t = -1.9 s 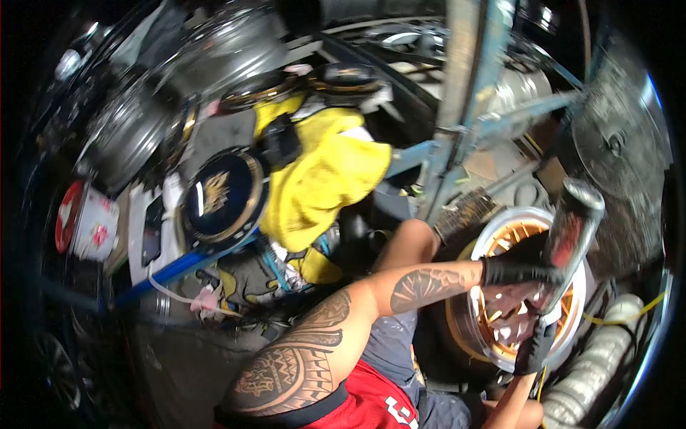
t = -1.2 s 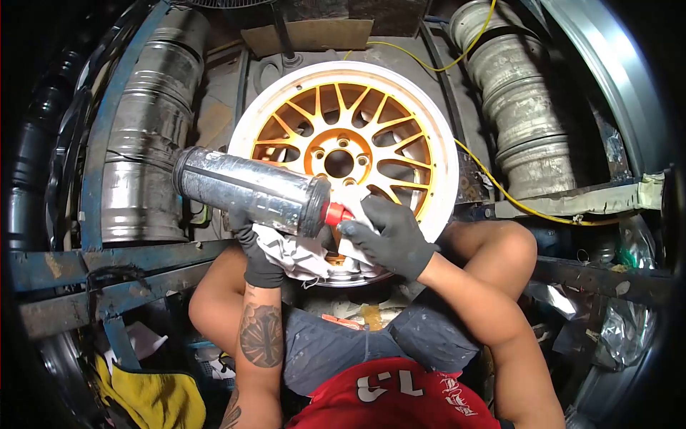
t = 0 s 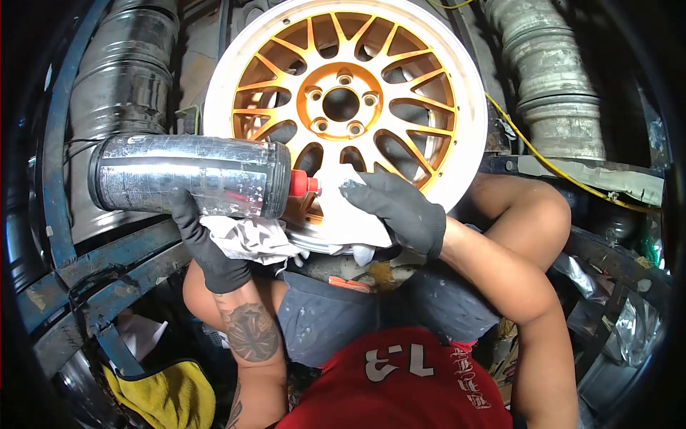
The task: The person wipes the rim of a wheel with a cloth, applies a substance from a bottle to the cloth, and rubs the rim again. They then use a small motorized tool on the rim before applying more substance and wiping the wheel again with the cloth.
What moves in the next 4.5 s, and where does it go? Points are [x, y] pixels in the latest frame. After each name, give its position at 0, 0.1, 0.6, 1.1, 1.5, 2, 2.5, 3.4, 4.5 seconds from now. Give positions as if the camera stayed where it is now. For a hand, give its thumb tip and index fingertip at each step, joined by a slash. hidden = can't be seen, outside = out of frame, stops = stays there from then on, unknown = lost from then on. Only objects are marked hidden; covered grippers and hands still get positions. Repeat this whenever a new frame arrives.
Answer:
metallic bottle with red nozzle: [195, 177] [195, 175] [196, 176] [151, 225] [265, 187] [245, 356] hidden hidden hidden
large crumpled white rag: [252, 239] [250, 236] [255, 240] [232, 291] [336, 325] [265, 393] [268, 362] [291, 227] [286, 240]
small white polishing cloth: [348, 214] [349, 212] [349, 224] [375, 182] [383, 173] [360, 248] [371, 247] [375, 176] [363, 177]
left hand: [170, 196]/[199, 155] [170, 194]/[212, 140] [170, 199]/[208, 151] [133, 290]/[157, 195] [291, 315]/[293, 274] [230, 372]/[246, 353] [260, 316]/[265, 313] [379, 192]/[352, 127] [345, 194]/[336, 142]
right hand: [345, 185]/[334, 208] [349, 180]/[332, 206] [352, 184]/[323, 202] [414, 118]/[359, 127] [411, 142]/[346, 133] [375, 189]/[336, 189] [386, 202]/[353, 206] [391, 138]/[353, 140] [384, 150]/[349, 155]

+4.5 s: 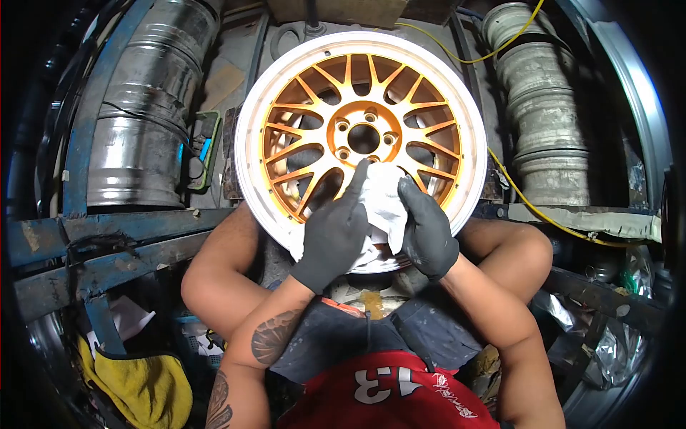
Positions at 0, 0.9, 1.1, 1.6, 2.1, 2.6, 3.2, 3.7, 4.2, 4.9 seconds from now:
large crumpled white rag: [305, 247] [332, 291] [328, 292] [328, 288] [336, 287] [353, 289] [416, 325] [415, 327] [312, 236] [316, 228]
small white polishing cloth: [384, 202] [385, 242] [376, 245] [365, 248] [359, 251] [362, 253] [379, 255] [386, 256] [388, 260] [369, 261]
left hand: [364, 214]/[364, 169] [393, 310]/[390, 305] [387, 303]/[381, 302] [384, 298]/[381, 296] [393, 294]/[391, 293] [410, 313]/[403, 310] [416, 331]/[408, 307] [413, 328]/[420, 315] [310, 238]/[309, 217] [323, 249]/[322, 246]
right hand: [404, 181]/[374, 181] [393, 255]/[395, 252] [385, 258]/[388, 255] [369, 258]/[381, 255] [369, 260]/[372, 252] [370, 264]/[376, 259] [379, 259]/[383, 261] [378, 258]/[384, 262] [379, 261]/[384, 262] [371, 261]/[380, 260]

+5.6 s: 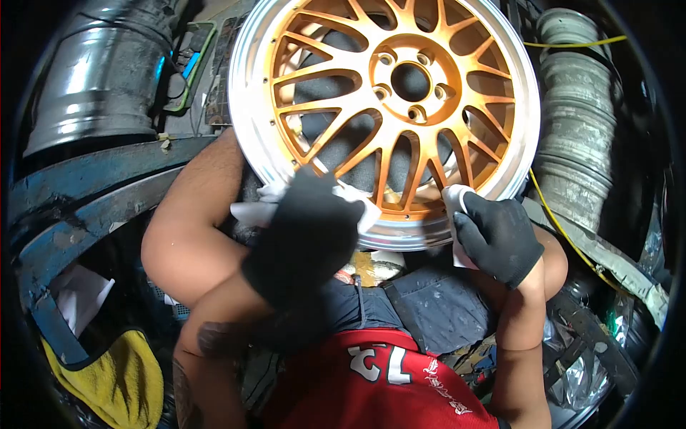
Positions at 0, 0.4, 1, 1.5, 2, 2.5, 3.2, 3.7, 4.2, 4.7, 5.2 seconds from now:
large crumpled white rag: [338, 204] [317, 220] [326, 283] [321, 285] [356, 207] [356, 151] [338, 141] [324, 122] [310, 146] [271, 124] [302, 153]
small white polishing cloth: [459, 209] [434, 225] [382, 224] [377, 227] [392, 232] [405, 236] [405, 234] [401, 230] [403, 233] [399, 238] [391, 231]
left hand: [355, 223]/[347, 226] [390, 239]/[386, 234] [387, 327]/[384, 318] [365, 349]/[369, 332] [334, 204]/[359, 163] [359, 132]/[331, 76] [333, 111]/[294, 105] [270, 105]/[284, 86] [244, 106]/[250, 93] [173, 105]/[209, 70] [341, 184]/[344, 171]
right hand: [466, 217]/[460, 200] [441, 228]/[437, 230] [399, 241]/[402, 234] [387, 247]/[394, 238] [392, 254]/[404, 239] [407, 258]/[415, 246] [406, 254]/[417, 245] [402, 251]/[411, 242] [405, 250]/[413, 243] [401, 249]/[408, 240] [397, 251]/[407, 238]

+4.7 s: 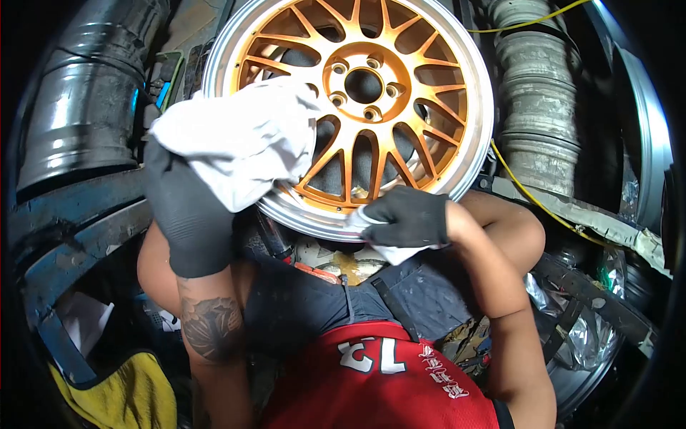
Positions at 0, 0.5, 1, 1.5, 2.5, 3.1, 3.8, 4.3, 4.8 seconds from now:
large crumpled white rag: [241, 139] [271, 162] [280, 168] [287, 178] [282, 178] [284, 181] [328, 209] [296, 194] [407, 291]
small white polishing cloth: [370, 227] [361, 222] [360, 221] [370, 222] [383, 220] [357, 224] [457, 173] [452, 180] [391, 217]
left hand: [157, 131]/[185, 98] [308, 184]/[310, 172] [312, 216]/[321, 204] [308, 238]/[306, 206] [302, 222]/[306, 209] [310, 225]/[315, 212] [354, 246]/[370, 222] [344, 236]/[345, 219] [400, 319]/[420, 307]
right hand: [373, 236]/[380, 229] [369, 239]/[378, 226] [363, 238]/[370, 230] [373, 238]/[378, 230] [385, 235]/[388, 231] [365, 243]/[371, 231] [456, 173]/[460, 177] [450, 168]/[436, 167] [395, 228]/[400, 223]

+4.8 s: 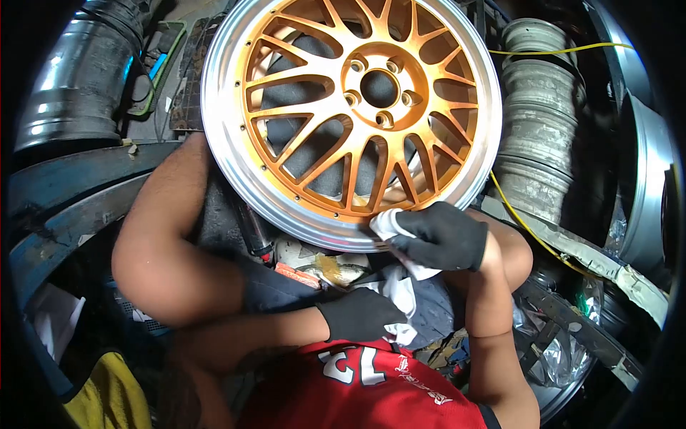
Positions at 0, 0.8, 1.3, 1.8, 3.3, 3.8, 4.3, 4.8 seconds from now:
large crumpled white rag: [394, 302] [384, 293] [377, 288] [371, 296] [384, 211] [260, 138] [263, 138] [287, 159]
small white polishing cloth: [394, 232] [366, 233] [367, 238] [387, 241] [450, 207] [392, 235] [370, 234] [358, 233]
left hand: [385, 331]/[406, 320] [370, 289]/[373, 284] [365, 284]/[363, 283] [358, 285]/[359, 281] [391, 262]/[411, 246] [279, 195]/[287, 177] [285, 189]/[281, 179] [312, 225]/[310, 208]
right hand: [399, 244]/[402, 238] [372, 250]/[374, 240] [375, 255]/[380, 243] [387, 264]/[395, 248] [446, 226]/[461, 220] [396, 256]/[395, 238] [383, 252]/[381, 237] [364, 255]/[372, 239]

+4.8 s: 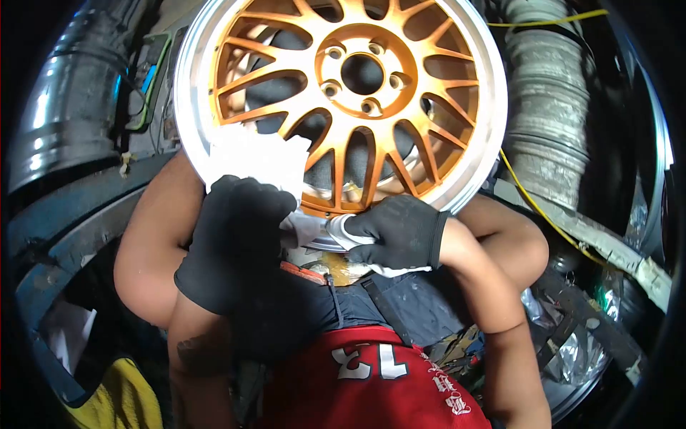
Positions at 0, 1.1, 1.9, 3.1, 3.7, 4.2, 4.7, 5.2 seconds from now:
large crumpled white rag: [260, 163] [377, 293] [352, 321] [412, 297] [334, 271] [344, 267] [237, 212] [264, 172]
small white polishing cloth: [348, 233] [380, 229] [351, 233] [382, 225] [353, 234] [348, 232] [414, 217] [446, 198]
left hand: [293, 230]/[289, 212] [367, 315]/[373, 310] [321, 251]/[328, 243] [393, 324]/[408, 315] [373, 317]/[374, 307] [362, 307]/[360, 298] [218, 224]/[228, 193] [301, 239]/[320, 222]
right hand: [355, 257]/[365, 237] [388, 249]/[385, 230] [363, 254]/[366, 235] [390, 251]/[402, 233] [364, 253]/[367, 236] [359, 255]/[366, 236] [423, 244]/[424, 226] [454, 227]/[453, 212]

